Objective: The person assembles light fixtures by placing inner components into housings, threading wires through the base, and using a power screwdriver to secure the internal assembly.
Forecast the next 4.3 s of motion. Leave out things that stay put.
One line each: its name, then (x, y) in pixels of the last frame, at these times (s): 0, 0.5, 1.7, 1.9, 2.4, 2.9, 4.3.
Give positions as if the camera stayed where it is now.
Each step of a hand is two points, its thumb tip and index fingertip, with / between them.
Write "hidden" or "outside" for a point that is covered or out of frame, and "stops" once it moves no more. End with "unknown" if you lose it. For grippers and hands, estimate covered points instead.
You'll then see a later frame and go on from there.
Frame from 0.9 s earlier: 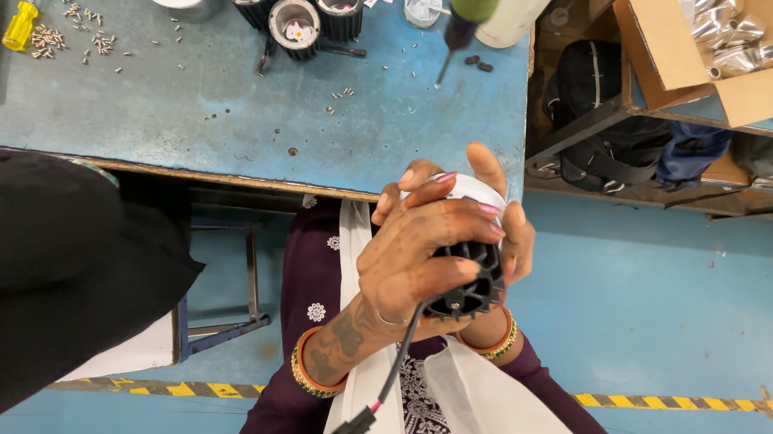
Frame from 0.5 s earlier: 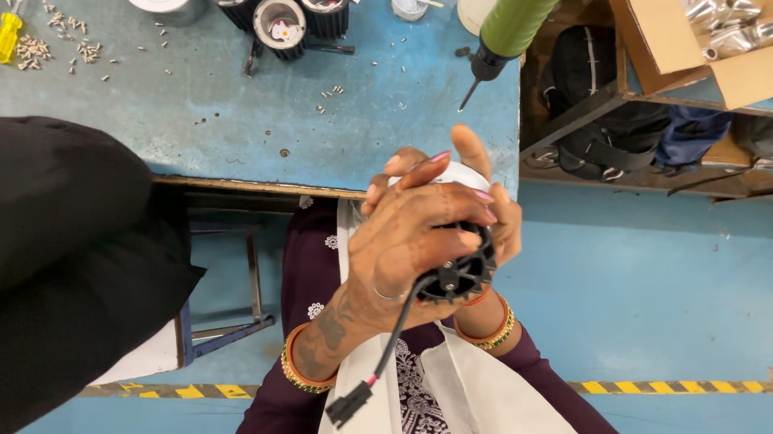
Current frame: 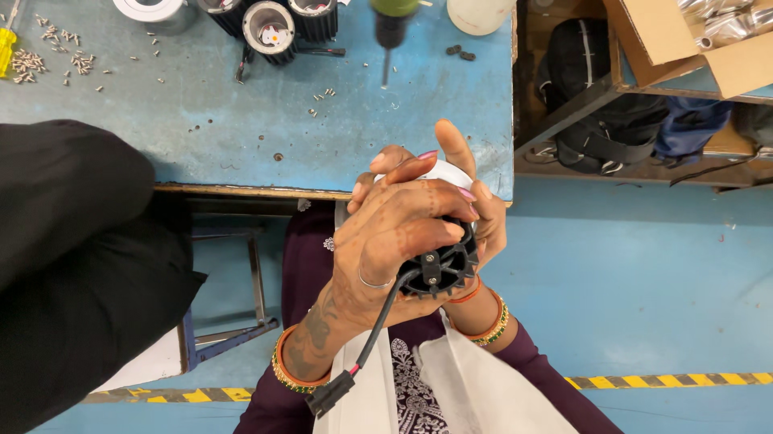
black finned light fixture with white rim: (435, 234) (438, 233) (385, 138) (377, 133) (372, 128) (373, 129) (384, 138)
green power screwdriver: (393, 12) (393, 12) outside (503, 26) (447, 42) (437, 49) (416, 42)
left hand: (375, 209)/(385, 198) (370, 204)/(390, 190) (399, 151)/(382, 100) (389, 122)/(380, 93) (374, 99)/(378, 101) stops
right hand: (484, 187)/(443, 132) (485, 188)/(453, 134) outside outside (480, 60)/(429, 10) (468, 66)/(432, 13) (448, 42)/(390, 19)

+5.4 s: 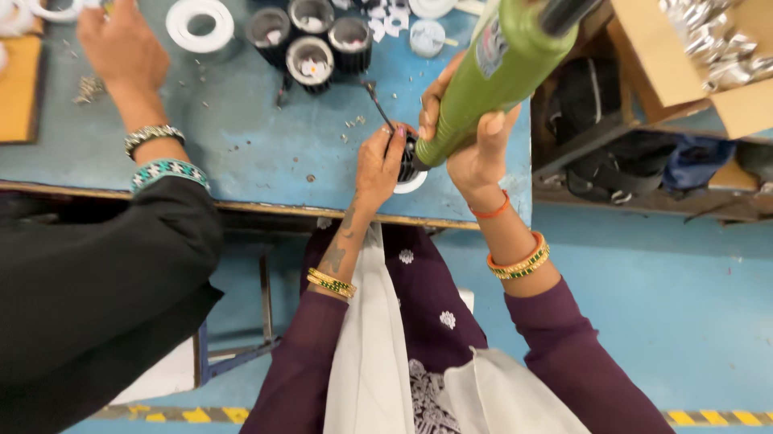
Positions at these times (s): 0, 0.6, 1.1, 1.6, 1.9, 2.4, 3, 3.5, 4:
black finned light fixture with white rim: (408, 164) (414, 160) (396, 155) (359, 145) (377, 157) (628, 201) outside outside outside
green power screwdriver: (489, 75) (547, 25) (541, 36) (382, 27) stops
left hand: (400, 129)/(411, 132) (404, 128)/(410, 128) (396, 139)/(374, 106) (319, 123)/(360, 115) (339, 124)/(368, 110) (377, 131)/(382, 128) (408, 163)/(409, 154) (408, 179)/(407, 165) (405, 177)/(403, 164)
right hand: (497, 125)/(450, 79) (579, 60)/(497, 20) (572, 16)/outside (413, 133)/(427, 104) (392, 161)/(396, 136) (643, 217)/(658, 203) outside outside outside

